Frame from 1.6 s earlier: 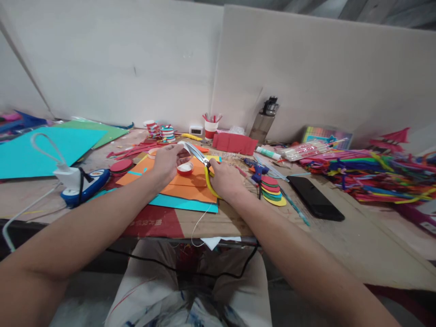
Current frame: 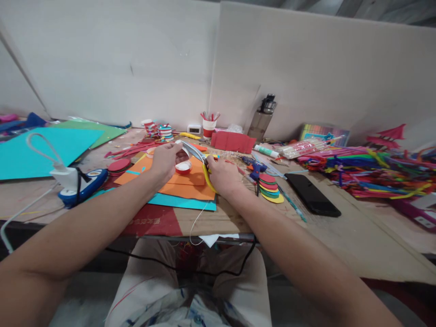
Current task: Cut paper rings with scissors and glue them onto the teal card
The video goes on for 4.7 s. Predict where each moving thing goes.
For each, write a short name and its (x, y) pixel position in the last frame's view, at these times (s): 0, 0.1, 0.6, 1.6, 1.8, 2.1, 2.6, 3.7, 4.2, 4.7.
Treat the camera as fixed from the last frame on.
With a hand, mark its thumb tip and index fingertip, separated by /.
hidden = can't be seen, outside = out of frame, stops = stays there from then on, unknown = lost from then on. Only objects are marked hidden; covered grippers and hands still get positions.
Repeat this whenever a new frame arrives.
white paper ring: (181, 147) (181, 147) (181, 145) (181, 142) (181, 142) (180, 142) (182, 144) (179, 142) (170, 135) (171, 131)
left hand: (185, 142)/(184, 146) (185, 142)/(184, 146) (186, 142)/(184, 147) (188, 141)/(187, 145) (188, 141)/(187, 145) (188, 141)/(186, 146) (183, 139)/(182, 142) (183, 140)/(180, 142) (169, 130)/(165, 132) (171, 124)/(168, 127)

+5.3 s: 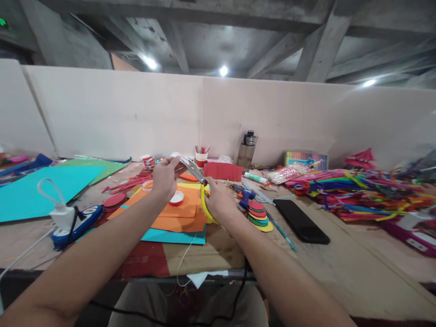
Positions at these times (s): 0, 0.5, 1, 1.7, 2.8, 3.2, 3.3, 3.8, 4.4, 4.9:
white paper ring: (178, 160) (187, 167) (185, 170) (183, 173) stops
left hand: (182, 156)/(178, 161) (194, 169)/(191, 172) (186, 168)/(188, 173) (183, 169)/(184, 171) (184, 170)/(186, 172) (184, 170)/(186, 172) (183, 170)/(185, 172) (181, 169)/(181, 172) (186, 172)/(186, 175) (185, 172)/(185, 175)

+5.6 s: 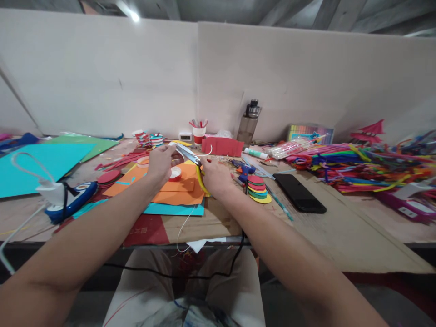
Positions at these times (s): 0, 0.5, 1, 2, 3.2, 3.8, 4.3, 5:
yellow-handled scissors: (199, 163) (198, 164) (198, 164) (200, 163) (194, 166) (203, 159) (206, 172) (207, 175)
white paper ring: (174, 149) (174, 149) (173, 147) (170, 145) (162, 138) (173, 146) (192, 161) (189, 156)
left hand: (177, 145)/(177, 148) (176, 146)/(179, 149) (177, 146)/(179, 150) (170, 141)/(169, 143) (164, 134)/(162, 137) (177, 143)/(172, 148) (197, 158)/(192, 163) (195, 154)/(188, 159)
right hand: (206, 168)/(203, 161) (206, 169)/(202, 164) (204, 172)/(201, 166) (203, 172)/(202, 160) (195, 172)/(195, 167) (204, 166)/(203, 159) (210, 177)/(213, 170) (206, 174)/(209, 173)

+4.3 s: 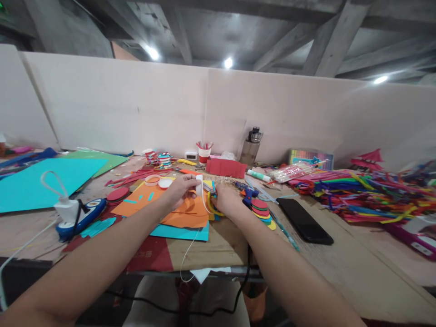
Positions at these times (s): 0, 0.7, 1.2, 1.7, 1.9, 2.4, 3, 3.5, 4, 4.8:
yellow-handled scissors: (210, 193) (211, 196) (209, 195) (210, 196) (210, 192) (220, 169) (203, 180) (201, 184) (200, 184) (203, 182)
white paper ring: (199, 184) (196, 180) (195, 180) (197, 184) (198, 181) (182, 163) (174, 160) (175, 164) (175, 164) (183, 166)
left hand: (204, 182)/(198, 185) (202, 178)/(195, 182) (201, 178)/(196, 180) (202, 180)/(198, 182) (201, 179)/(197, 180) (181, 161)/(179, 159) (181, 163)/(174, 163) (177, 161)/(174, 162) (177, 161)/(173, 161) (185, 166)/(183, 164)
right hand: (214, 199)/(217, 192) (210, 196)/(213, 195) (208, 197)/(213, 191) (213, 198)/(215, 192) (214, 199)/(215, 193) (222, 182)/(221, 165) (203, 189)/(202, 176) (203, 193)/(199, 180) (202, 193)/(199, 180) (204, 191)/(203, 178)

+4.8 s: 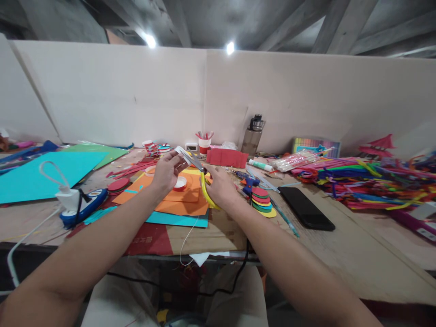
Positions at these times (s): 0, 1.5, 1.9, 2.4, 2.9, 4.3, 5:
white paper ring: (181, 154) (173, 150) (168, 147) (175, 152) (176, 151) (176, 147) (171, 145)
left hand: (184, 155)/(181, 153) (173, 146)/(169, 146) (162, 141)/(164, 142) (175, 149)/(173, 147) (176, 149)/(174, 146) (177, 151)/(175, 142) (176, 150)/(171, 140)

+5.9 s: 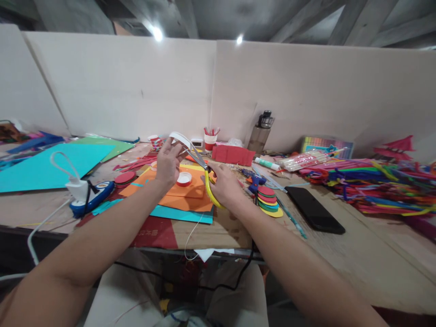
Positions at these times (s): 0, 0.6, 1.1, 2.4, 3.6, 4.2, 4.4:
white paper ring: (180, 143) (183, 145) (191, 152) (192, 157) (195, 155) (188, 152) (186, 153)
left hand: (184, 144)/(180, 139) (189, 147)/(184, 143) (198, 155)/(196, 148) (196, 159)/(196, 156) (188, 148)/(187, 153) (194, 149)/(191, 156) (192, 151)/(190, 153)
right hand: (204, 177)/(205, 165) (206, 176)/(207, 164) (211, 177)/(209, 164) (213, 179)/(210, 166) (215, 173)/(209, 164) (206, 174)/(207, 163) (209, 175)/(208, 163)

